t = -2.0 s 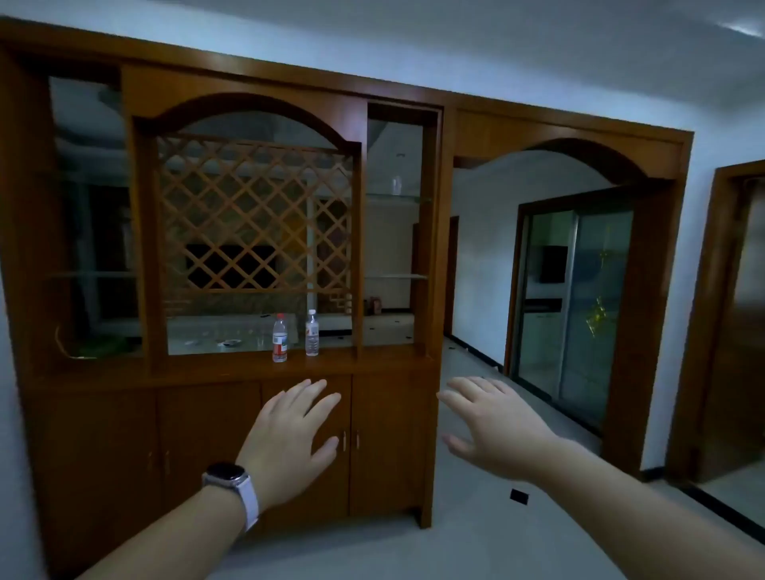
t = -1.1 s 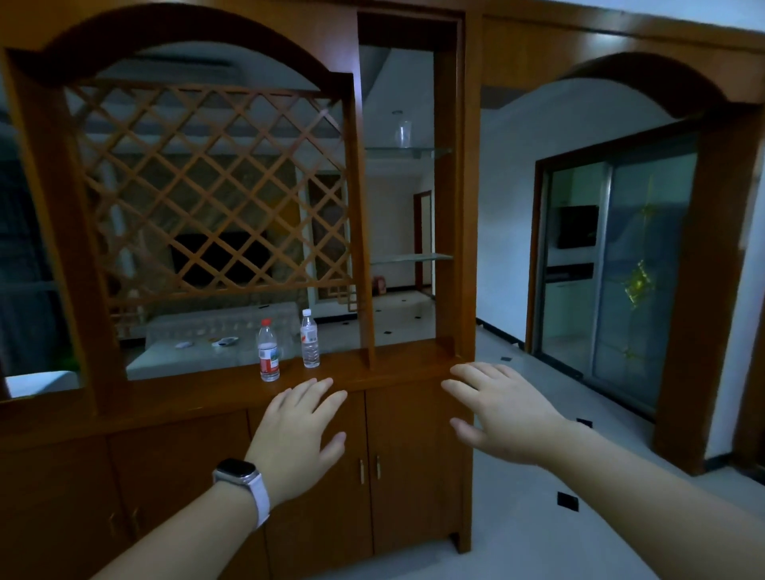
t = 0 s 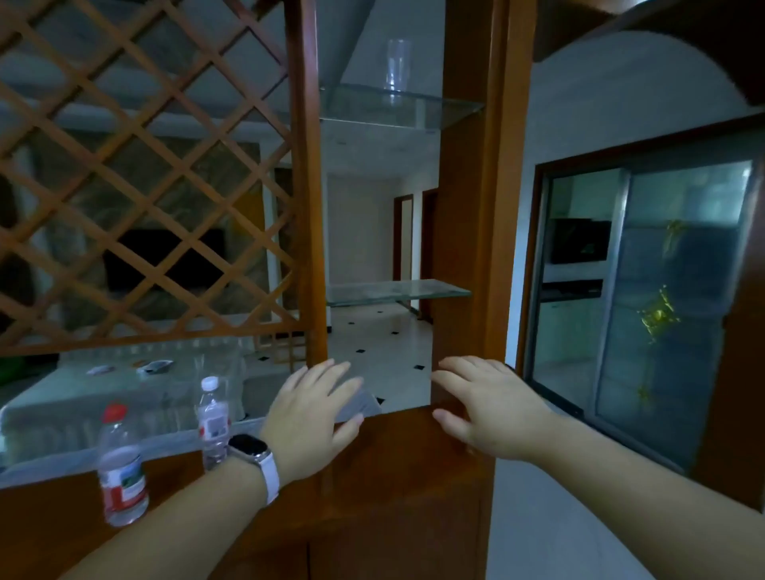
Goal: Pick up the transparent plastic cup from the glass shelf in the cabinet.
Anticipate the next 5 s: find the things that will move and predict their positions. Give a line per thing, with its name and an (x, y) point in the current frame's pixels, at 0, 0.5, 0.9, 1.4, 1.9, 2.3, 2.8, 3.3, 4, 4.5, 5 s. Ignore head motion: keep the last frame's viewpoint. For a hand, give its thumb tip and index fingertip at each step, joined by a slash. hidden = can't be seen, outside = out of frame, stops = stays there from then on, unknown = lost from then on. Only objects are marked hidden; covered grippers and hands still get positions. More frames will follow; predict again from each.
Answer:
transparent plastic cup: (397, 66) (397, 66) (397, 66) (397, 66) (397, 66) (397, 66) (397, 63) (396, 44) (449, 140) (450, 235) (434, 301)
left hand: (361, 413)/(360, 378) (351, 333)/(352, 306) (365, 261)/(362, 240) (389, 181)/(385, 154) (394, 75)/(387, 46) (390, 57)/(379, 64) (398, 57)/(384, 66) (402, 42)/(386, 31) (451, 138)/(450, 126) (453, 233)/(444, 220) (432, 306)/(425, 285)
right hand: (433, 410)/(427, 370) (406, 324)/(405, 300) (407, 255)/(406, 234) (439, 179)/(435, 156) (435, 83)/(435, 64) (416, 60)/(420, 72) (400, 62)/(400, 77) (404, 50)/(398, 50) (456, 146)/(440, 145) (458, 237)/(441, 238) (437, 308)/(423, 306)

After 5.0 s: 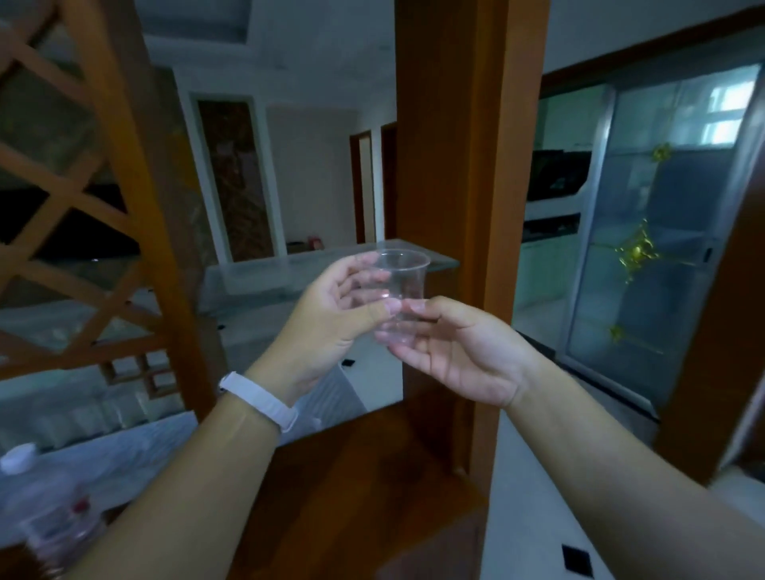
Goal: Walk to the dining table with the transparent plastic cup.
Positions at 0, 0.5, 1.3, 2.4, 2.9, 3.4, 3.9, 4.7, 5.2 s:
transparent plastic cup: (398, 294) (488, 413) hidden hidden hidden hidden hidden hidden hidden
left hand: (396, 305)/(382, 260) (493, 430)/(477, 362) unknown
right hand: (405, 309)/(380, 302) (500, 432)/(469, 416) unknown

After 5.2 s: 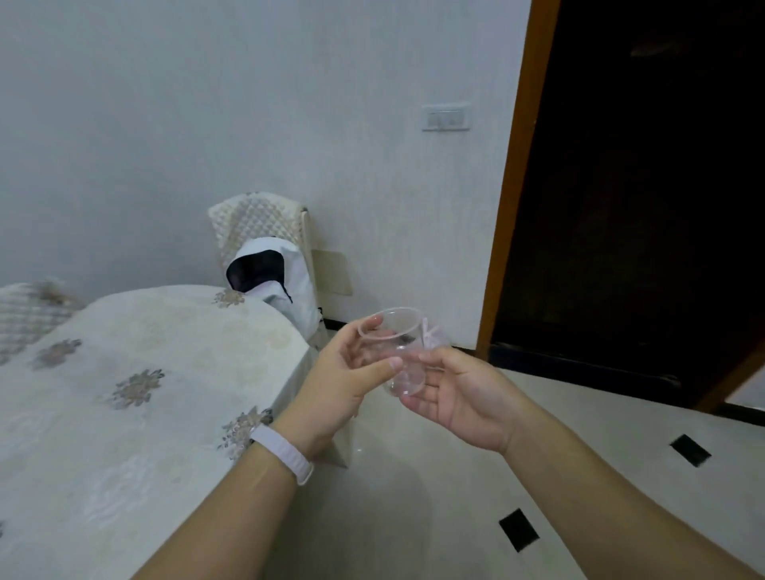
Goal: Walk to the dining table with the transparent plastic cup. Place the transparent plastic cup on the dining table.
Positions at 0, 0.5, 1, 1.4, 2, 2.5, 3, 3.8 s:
transparent plastic cup: (397, 349) (369, 255) (278, 221) (198, 221) (153, 228) (160, 234) (183, 275) (206, 313)
left hand: (397, 368)/(385, 325) (370, 267)/(355, 241) (280, 223)/(268, 209) (202, 222)/(184, 214) (160, 224)/(134, 223) (166, 231)/(141, 229) (192, 268)/(170, 270) (217, 307)/(196, 310)
right hand: (414, 360)/(394, 356) (384, 254)/(366, 263) (289, 218)/(284, 232) (208, 214)/(205, 231) (163, 222)/(157, 239) (163, 230)/(161, 237) (184, 269)/(185, 277) (206, 309)/(205, 315)

